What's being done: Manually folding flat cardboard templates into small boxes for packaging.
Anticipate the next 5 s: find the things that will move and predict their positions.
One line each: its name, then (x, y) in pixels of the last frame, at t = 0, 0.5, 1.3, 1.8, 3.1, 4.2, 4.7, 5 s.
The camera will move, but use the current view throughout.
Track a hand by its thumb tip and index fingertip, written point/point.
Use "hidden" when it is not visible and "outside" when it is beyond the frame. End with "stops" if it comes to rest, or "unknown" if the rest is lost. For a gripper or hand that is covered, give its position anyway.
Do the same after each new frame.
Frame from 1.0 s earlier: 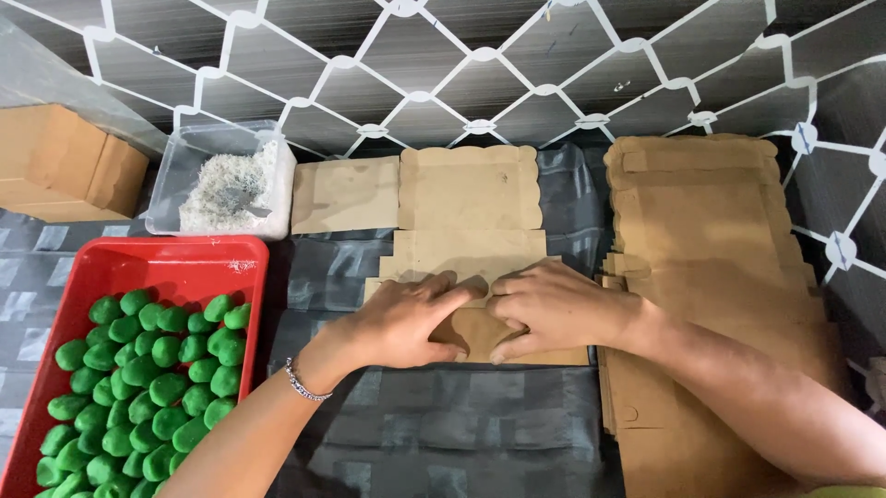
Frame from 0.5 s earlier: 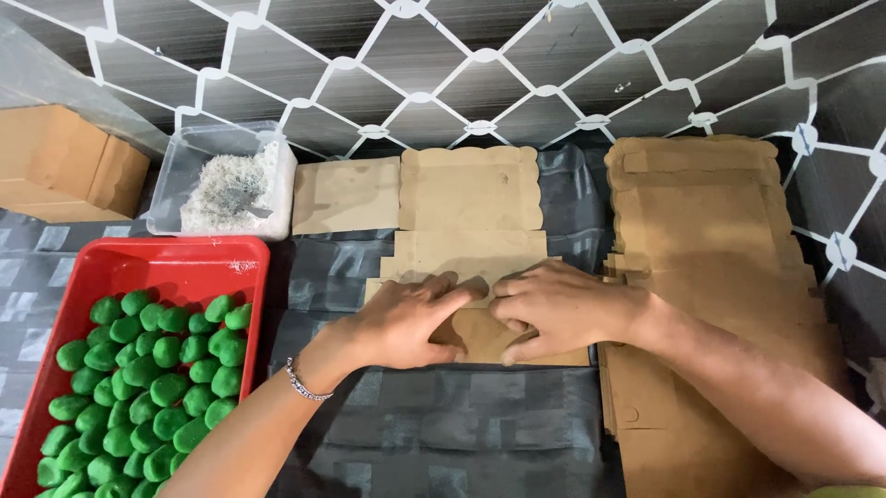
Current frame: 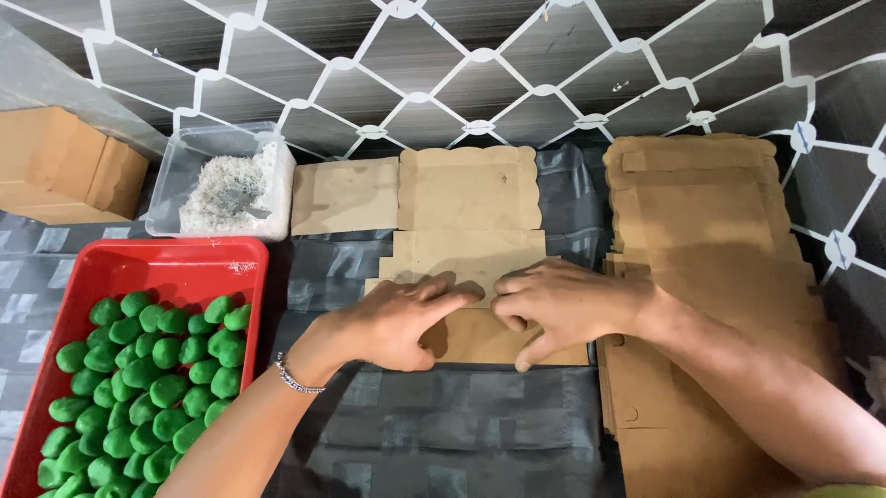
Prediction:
flat brown cardboard box template: (472, 257) (471, 257) (471, 258) (471, 258) (470, 279) (457, 249) (471, 234) (473, 237)
left hand: (428, 353)/(477, 299) (408, 354)/(475, 299) (468, 361)/(478, 285) (439, 366)/(472, 284) (432, 301)/(424, 300) (394, 247)/(348, 281) (390, 222)/(376, 278) (382, 213)/(400, 249)
right hand: (516, 368)/(527, 330) (535, 367)/(517, 331) (493, 363)/(491, 309) (510, 371)/(501, 316) (528, 354)/(505, 360) (486, 279)/(476, 273) (472, 304)/(472, 275) (467, 325)/(470, 280)

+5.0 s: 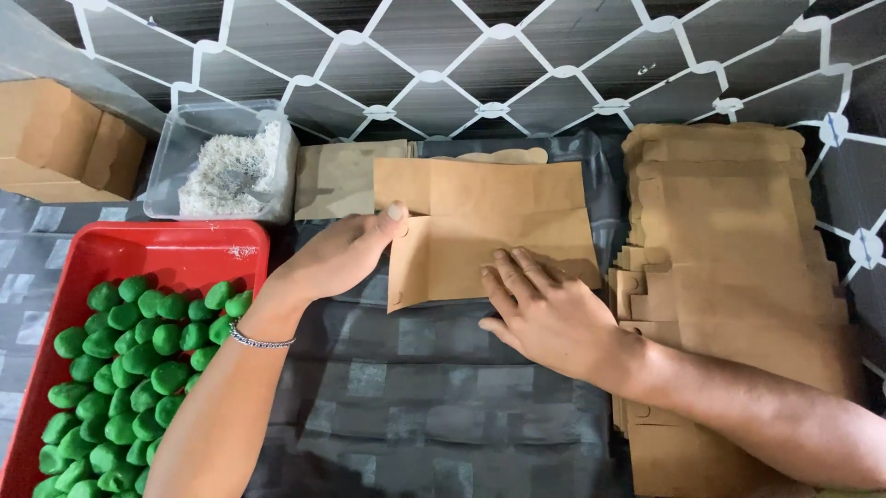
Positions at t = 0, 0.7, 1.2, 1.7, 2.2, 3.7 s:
left hand: (394, 202)/(410, 239) (464, 299)/(469, 243) (460, 293)/(469, 244) (466, 337)/(463, 227) (480, 320)/(480, 257) (441, 286)/(454, 239)
right hand: (479, 320)/(483, 273) (510, 297)/(496, 284) (515, 300)/(503, 268) (509, 284)/(494, 249) (514, 279)/(506, 251) (508, 292)/(503, 254)

